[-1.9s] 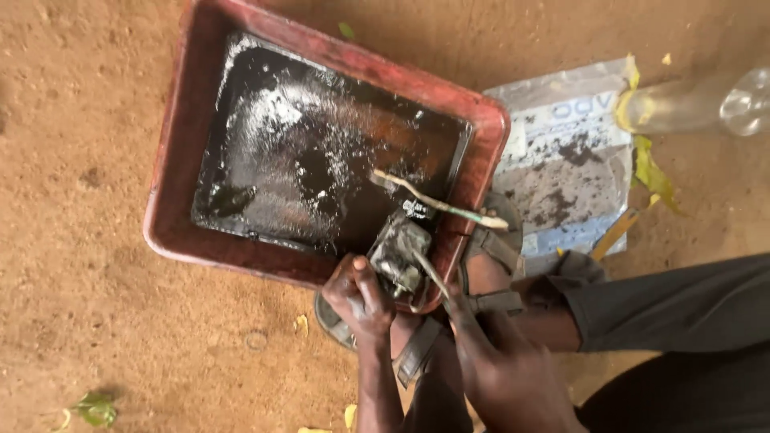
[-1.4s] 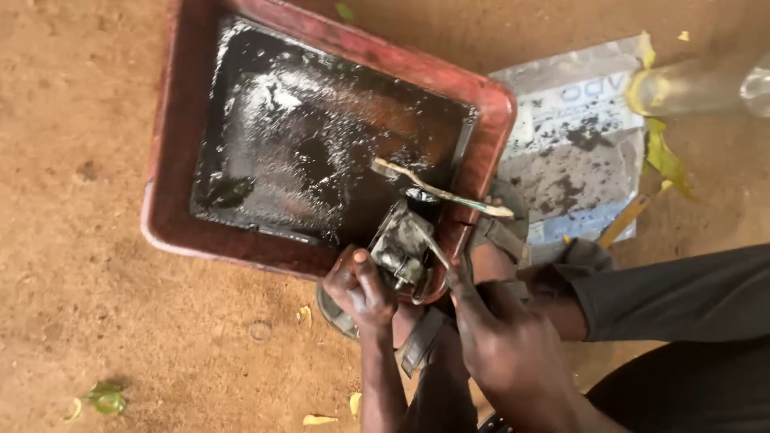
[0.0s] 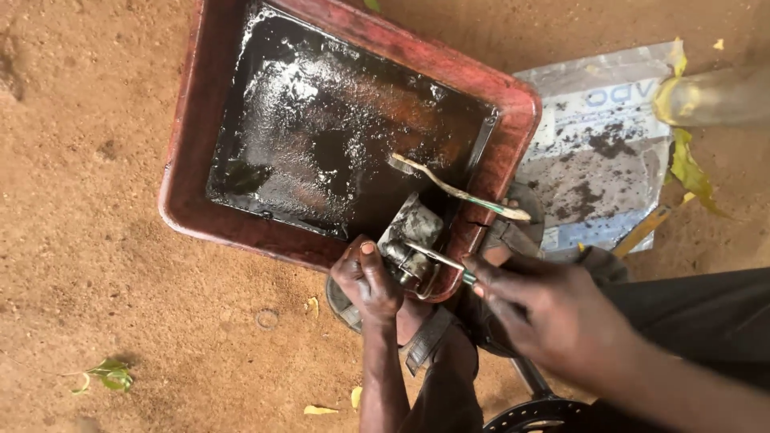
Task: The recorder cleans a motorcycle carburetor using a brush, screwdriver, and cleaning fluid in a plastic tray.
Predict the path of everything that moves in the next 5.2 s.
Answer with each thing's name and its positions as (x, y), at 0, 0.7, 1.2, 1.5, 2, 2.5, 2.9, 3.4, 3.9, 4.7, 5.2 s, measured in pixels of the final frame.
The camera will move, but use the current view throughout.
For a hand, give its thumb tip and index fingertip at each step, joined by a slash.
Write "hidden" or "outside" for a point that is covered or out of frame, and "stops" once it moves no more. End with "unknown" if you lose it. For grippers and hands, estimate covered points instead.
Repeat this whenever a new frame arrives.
green-handled screwdriver: (457, 267) (459, 279) (444, 295) (428, 267) (450, 249) (447, 224) (447, 227) (560, 189) (570, 184) (541, 197) (541, 197)
hacksaw blade with yellow end: (638, 235) (638, 235) (638, 235) (638, 235) (638, 235) (638, 235) (638, 235) (638, 235) (638, 235) (631, 241) (661, 206)
left hand: (368, 253)/(374, 253) (375, 260)/(385, 273) (369, 258)/(373, 253) (362, 255)/(353, 238) (370, 256)/(382, 276) (369, 252)/(384, 273) (372, 256)/(384, 275) (375, 254)/(383, 276) (377, 262)/(387, 283) (383, 260)/(389, 279) (375, 261)/(387, 276)
right hand: (488, 305)/(468, 269) (491, 321)/(484, 291) (464, 343)/(442, 280) (458, 312)/(443, 256) (485, 269)/(474, 230) (472, 237)/(480, 215) (468, 236)/(473, 216) (558, 197)/(563, 192) (559, 194)/(568, 189) (636, 226)/(648, 227) (721, 149)/(716, 138)

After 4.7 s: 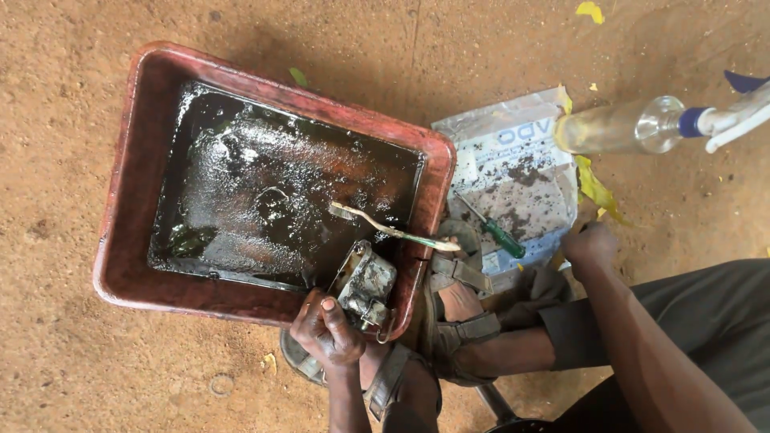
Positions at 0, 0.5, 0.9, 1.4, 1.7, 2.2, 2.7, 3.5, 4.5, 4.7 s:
hacksaw blade with yellow end: (565, 250) (557, 219) (513, 237) (447, 264) (437, 275) (445, 270) (476, 255) (439, 264) (452, 250) (442, 239)
left hand: (325, 300)/(338, 318) (320, 302)/(337, 316) (322, 295)/(335, 310) (324, 297)/(342, 315) (320, 301)/(340, 314) (319, 300)/(339, 318) (322, 304)/(338, 320) (315, 300)/(336, 322) (310, 299)/(331, 319) (308, 295)/(330, 314)
right hand: (568, 236)/(579, 236) (593, 167)/(589, 158) (464, 256)/(445, 205) (369, 275)/(343, 257) (366, 278)/(337, 257) (369, 277)/(342, 263) (387, 270)/(367, 255) (356, 282)/(342, 256) (366, 266)/(361, 254) (362, 269)/(346, 251)

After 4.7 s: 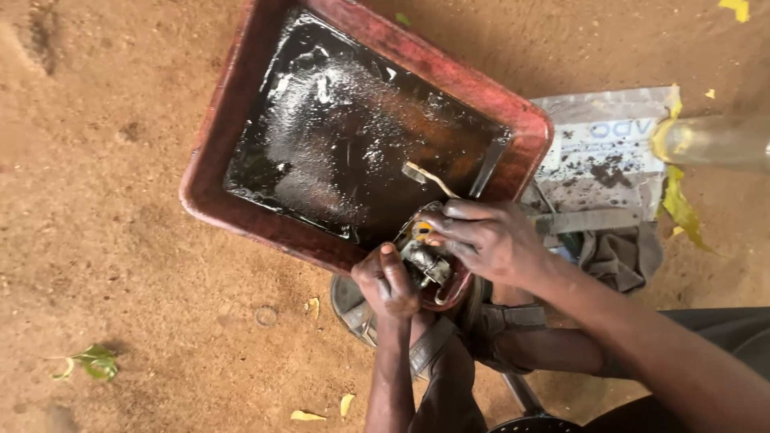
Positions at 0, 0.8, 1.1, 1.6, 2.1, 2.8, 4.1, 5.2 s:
metal carburetor part: (426, 253) (427, 251) (420, 248) (429, 250) (429, 243) (393, 212) (415, 192) (381, 190)
hacksaw blade with yellow end: (538, 224) (565, 225) (696, 270) (647, 265) stops
clear spray bottle with white trigger head: (719, 141) (719, 141) (719, 141) (719, 141) outside (582, 342) (548, 292) (554, 282)
left hand: (382, 252)/(394, 277) (384, 254)/(394, 278) (374, 256)/(388, 273) (383, 259)/(386, 241) (380, 246)/(393, 273) (334, 224)/(362, 250) (372, 208)/(393, 244) (321, 175)/(347, 182)
right hand: (439, 239)/(428, 218) (455, 252)/(444, 232) (585, 249)/(577, 224) (647, 248)/(659, 237) (767, 133)/outside (521, 322)/(516, 276) (475, 274)/(483, 242) (474, 271)/(481, 242)

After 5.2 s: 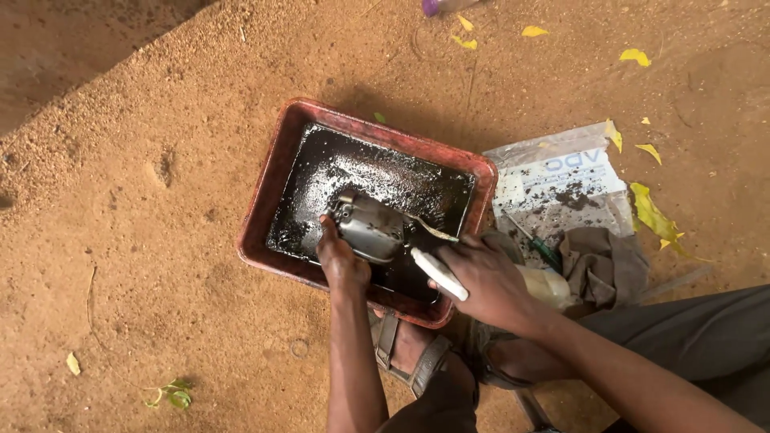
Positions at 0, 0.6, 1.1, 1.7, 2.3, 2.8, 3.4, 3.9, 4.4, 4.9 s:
metal carburetor part: (369, 227) (377, 230) (375, 230) (372, 222) (395, 205) (458, 174) (467, 95) (465, 93) (462, 101) (451, 161)
clear spray bottle with white trigger head: (491, 280) (499, 273) (509, 281) (500, 270) (505, 253) (532, 269) (545, 285) (527, 281) stops
left hand: (322, 220)/(343, 224) (364, 220)/(353, 215) (336, 264)/(370, 259) (364, 248)/(358, 237) (375, 168)/(387, 116) (483, 205)/(492, 140) (414, 177)/(510, 82) (403, 147)/(522, 95) (404, 166)/(517, 106) (425, 190)/(491, 117)
right hand: (438, 281)/(444, 259) (456, 287)/(448, 262) (447, 291)/(445, 267) (443, 268)/(450, 245) (463, 258)/(466, 242) (494, 275)/(499, 261) (501, 278)/(520, 262) (497, 267)/(503, 257) (489, 257)/(497, 249) (488, 265)/(502, 247)

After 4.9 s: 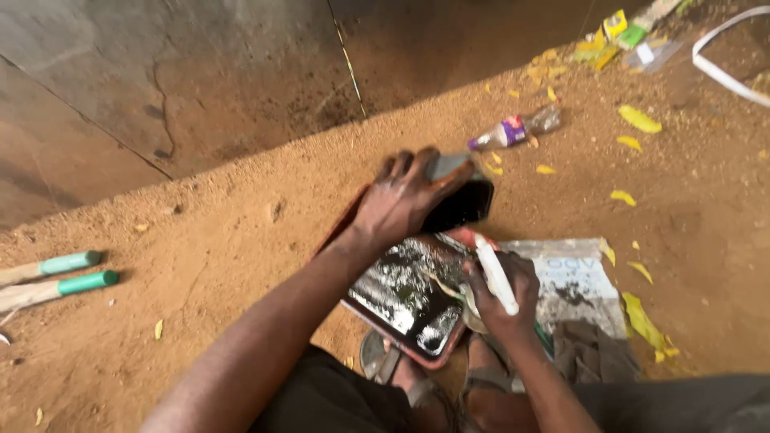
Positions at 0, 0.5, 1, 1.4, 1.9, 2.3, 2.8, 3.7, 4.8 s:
metal carburetor part: (455, 192) (449, 202) (443, 208) (421, 198) (422, 199) (416, 219) (429, 232) (400, 269) (403, 280)
clear spray bottle with white trigger head: (491, 286) (484, 290) (491, 289) (480, 308) (481, 307) (478, 302) (495, 288) (618, 261) (602, 263)
left hand: (439, 213)/(476, 166) (427, 206)/(459, 161) (428, 204)/(449, 163) (404, 175)/(405, 184) (400, 190)/(395, 180) (392, 224)/(432, 206) (399, 227)/(452, 214) (353, 248)/(396, 232) (406, 276)/(397, 249)
right hand: (465, 266)/(478, 257) (456, 275)/(466, 265) (466, 273)/(470, 264) (446, 291)/(452, 275) (446, 288)/(452, 278) (434, 290)/(441, 279) (472, 277)/(479, 271) (598, 242)/(645, 216) (603, 315)/(665, 289)

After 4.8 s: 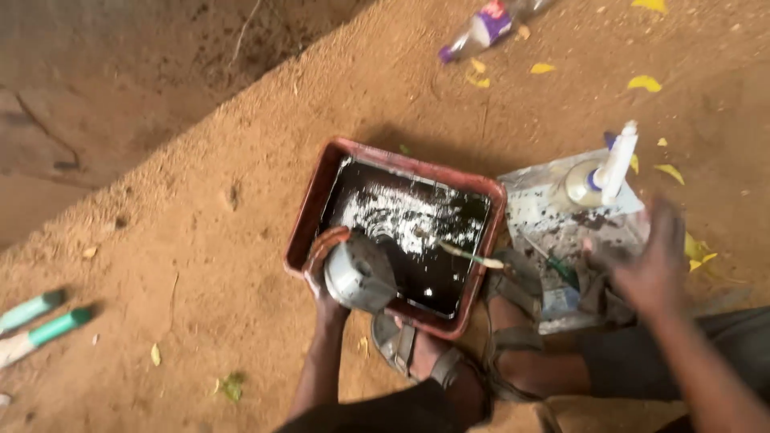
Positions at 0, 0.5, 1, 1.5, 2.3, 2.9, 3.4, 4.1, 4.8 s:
metal carburetor part: (359, 273) (378, 269) (372, 271) (377, 260) (383, 261) (392, 266) stops
green-handled screwdriver: (555, 263) (555, 263) (555, 263) (555, 263) (555, 263) (549, 270) (485, 250) (375, 269) (363, 269)
bent toothbrush: (469, 256) (469, 256) (469, 256) (439, 256) (459, 260) (441, 263) stops
left hand: (360, 267)/(341, 240) (355, 267)/(363, 239) (353, 256)/(344, 231) (394, 252)/(351, 232) (373, 263)/(375, 262) (375, 261)/(375, 262) (383, 268)/(390, 274) (398, 274)/(397, 282) (384, 279)/(403, 288)
right hand: (587, 242)/(652, 197) (382, 309)/(395, 265) (387, 299)/(391, 255) (462, 271)/(453, 250) (472, 290)/(468, 258) (563, 290)/(569, 272) (495, 275)/(501, 238) (403, 308)/(396, 273) (400, 316)/(387, 275)

